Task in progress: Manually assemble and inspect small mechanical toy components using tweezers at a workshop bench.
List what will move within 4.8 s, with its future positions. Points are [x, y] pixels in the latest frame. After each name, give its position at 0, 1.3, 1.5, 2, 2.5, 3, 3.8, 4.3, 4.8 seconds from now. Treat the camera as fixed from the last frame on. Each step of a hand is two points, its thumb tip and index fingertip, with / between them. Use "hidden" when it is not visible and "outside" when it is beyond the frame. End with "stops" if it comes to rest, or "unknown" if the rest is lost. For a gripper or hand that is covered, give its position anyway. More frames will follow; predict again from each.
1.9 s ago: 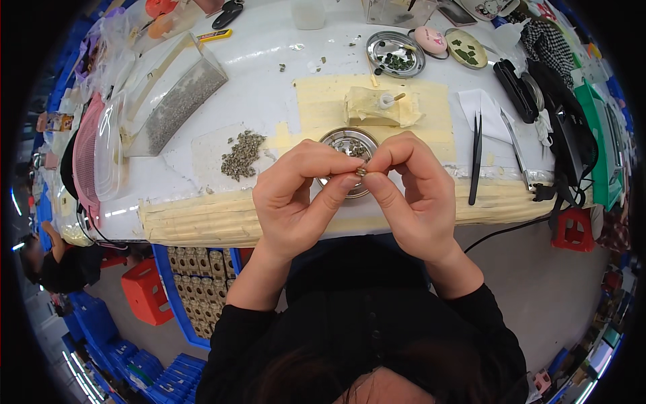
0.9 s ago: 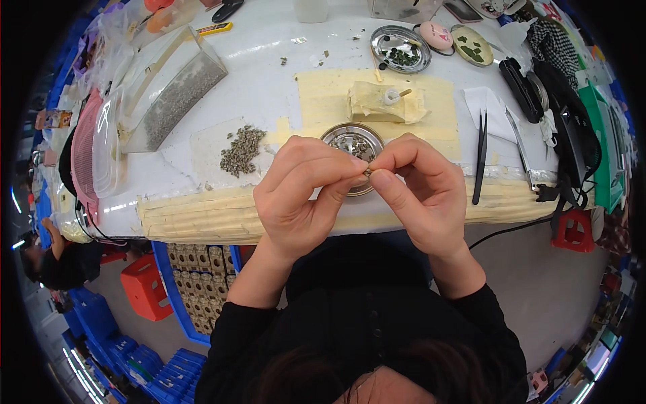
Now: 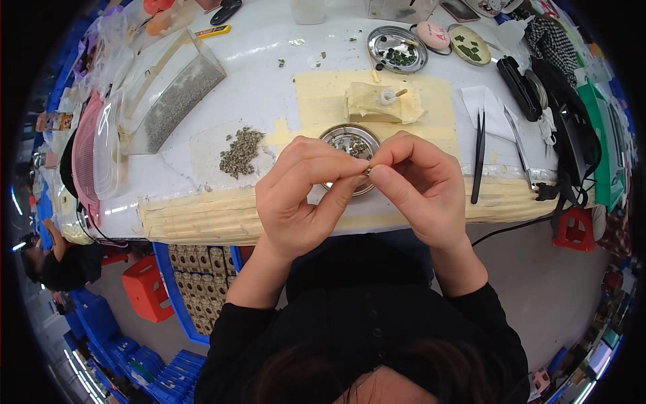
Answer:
small metal toy component: [367, 172] [365, 169] [366, 172] [360, 159] [362, 156] [363, 152] [364, 153] [364, 154] [359, 151]
left hand: [360, 175]/[359, 162] [360, 179]/[357, 161] [358, 178]/[356, 163] [348, 171]/[351, 155] [353, 162]/[353, 146] [353, 164]/[352, 147] [352, 161]/[352, 149] [352, 164]/[353, 151] [345, 162]/[346, 148]
right hand: [373, 176]/[372, 169] [371, 174]/[372, 169] [371, 178]/[379, 169] [367, 161]/[367, 149] [368, 163]/[372, 151] [370, 159]/[373, 147] [372, 158]/[373, 144] [372, 161]/[376, 154] [366, 158]/[370, 151]

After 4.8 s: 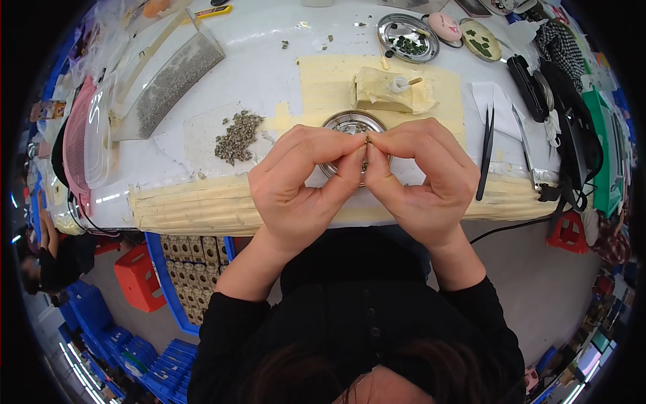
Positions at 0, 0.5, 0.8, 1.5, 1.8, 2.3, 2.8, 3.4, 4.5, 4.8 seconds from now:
small metal toy component: [367, 139] [370, 137] [369, 133] [369, 138] [370, 134] [371, 147] [360, 150] [368, 154] [370, 167] [368, 167]
left hand: [351, 150]/[354, 136] [353, 154]/[356, 137] [350, 153]/[357, 132] [356, 150]/[360, 133] [356, 149]/[359, 128] [361, 155]/[360, 139] [348, 156]/[355, 141] [359, 159]/[356, 146] [362, 167]/[364, 155] [363, 167]/[364, 155]
right hand: [374, 147]/[380, 140] [376, 143]/[382, 134] [378, 137]/[382, 127] [378, 145]/[384, 137] [380, 145]/[385, 137] [387, 153]/[387, 141] [374, 152]/[364, 134] [379, 160]/[375, 148] [380, 162]/[369, 159] [378, 162]/[367, 161]

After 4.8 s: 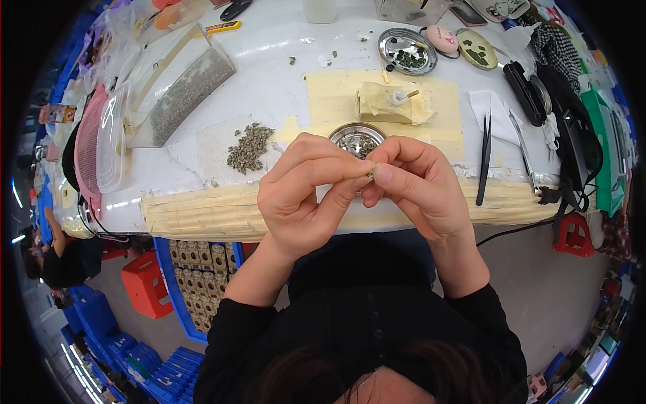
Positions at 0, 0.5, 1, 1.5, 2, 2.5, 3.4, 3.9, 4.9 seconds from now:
small metal toy component: [370, 175] [371, 162] [375, 156] [380, 161] [372, 167] [371, 167] hidden hidden [417, 185]
left hand: [366, 175]/[366, 164] [361, 163]/[360, 154] [364, 159]/[364, 148] [370, 166]/[367, 154] [363, 170]/[363, 157] [363, 171]/[363, 158] [395, 198]/[402, 190] [396, 194]/[399, 189] [404, 176]/[412, 182]
right hand: [379, 169]/[369, 170] [381, 172]/[377, 158] [382, 167]/[385, 155] [389, 158]/[379, 159] [382, 161]/[370, 162] [391, 155]/[377, 152] [472, 184]/[476, 182] [454, 185]/[461, 180] [421, 186]/[435, 180]

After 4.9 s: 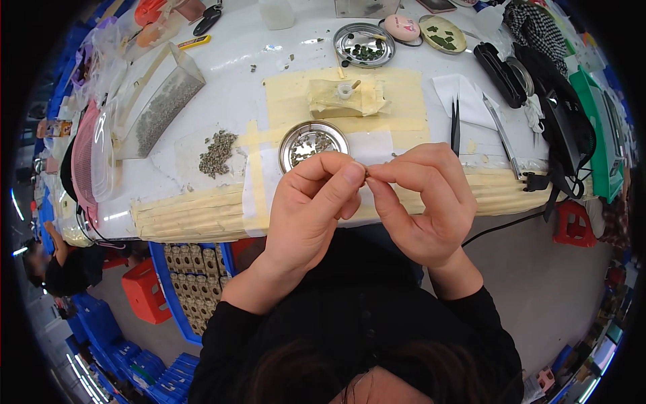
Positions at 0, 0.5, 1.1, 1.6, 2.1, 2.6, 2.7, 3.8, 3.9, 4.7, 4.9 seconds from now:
small metal toy component: [365, 176] [367, 181] [365, 176] [364, 190] [370, 190] [369, 192] [368, 193] [349, 181] [360, 179] [374, 189] [377, 187]
left hand: [351, 168]/[362, 173] [357, 187]/[357, 183] [354, 186]/[356, 179] [359, 196]/[358, 187] [352, 196]/[364, 183] [358, 204]/[364, 194] [357, 206]/[364, 196] [342, 189]/[344, 182] [352, 186]/[354, 179] [364, 186]/[372, 188] [366, 187]/[372, 186]
right hand: [374, 177]/[381, 169] [372, 180]/[384, 177] [372, 176]/[377, 170] [372, 187]/[377, 180] [372, 195]/[377, 190] [373, 194]/[379, 185] [374, 196]/[378, 188] [402, 156]/[409, 154] [397, 165]/[405, 163] [373, 196]/[384, 183] [376, 193]/[386, 182]

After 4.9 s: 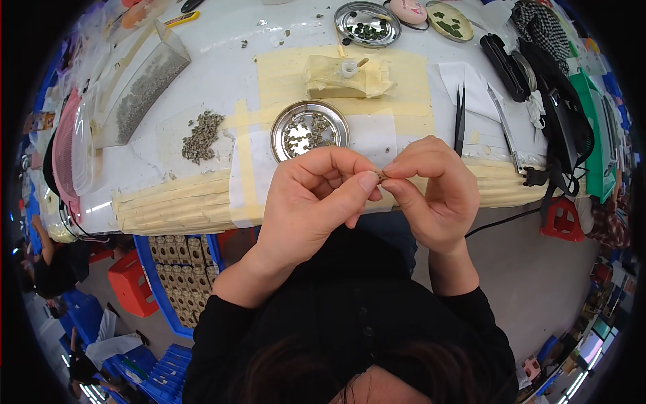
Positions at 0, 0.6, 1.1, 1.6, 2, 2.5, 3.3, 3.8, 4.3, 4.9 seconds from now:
left hand: [369, 175]/[374, 174] [369, 173]/[374, 175] [371, 174]/[376, 179] [370, 173]/[373, 178] [369, 175]/[372, 182] [370, 183]/[372, 186] [367, 184]/[372, 183] [365, 190]/[371, 186] [368, 189]/[371, 187] [364, 185]/[370, 179]
right hand: [379, 182]/[391, 170] [389, 172]/[390, 169] [391, 167]/[390, 166] [390, 166]/[387, 166] [389, 170]/[384, 167] [385, 172]/[384, 169] [378, 174]/[386, 169] [376, 180]/[387, 173] [375, 180]/[387, 173] [383, 178]/[383, 168]

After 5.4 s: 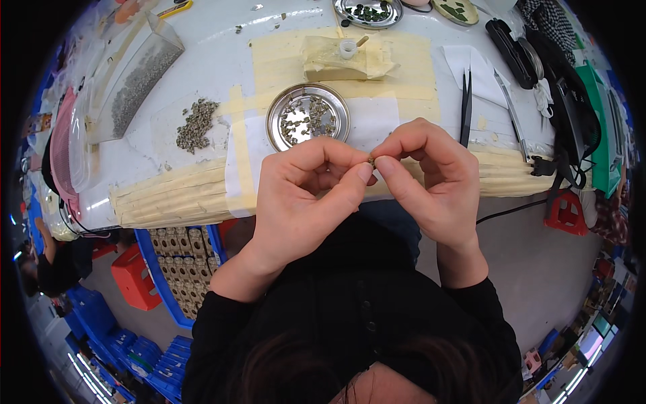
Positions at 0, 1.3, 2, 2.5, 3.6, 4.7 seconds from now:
small metal toy component: [372, 163] [376, 176] [373, 181] [364, 178] [355, 171] [356, 169]
left hand: [363, 173]/[367, 167] [366, 189]/[372, 177] [362, 195]/[366, 182] [352, 191]/[352, 179] [346, 184]/[348, 171] [345, 181]/[343, 169]
right hand: [381, 164]/[383, 154] [382, 181]/[388, 171] [377, 184]/[379, 173] [369, 181]/[373, 169] [365, 175]/[363, 165] [366, 171]/[364, 161]

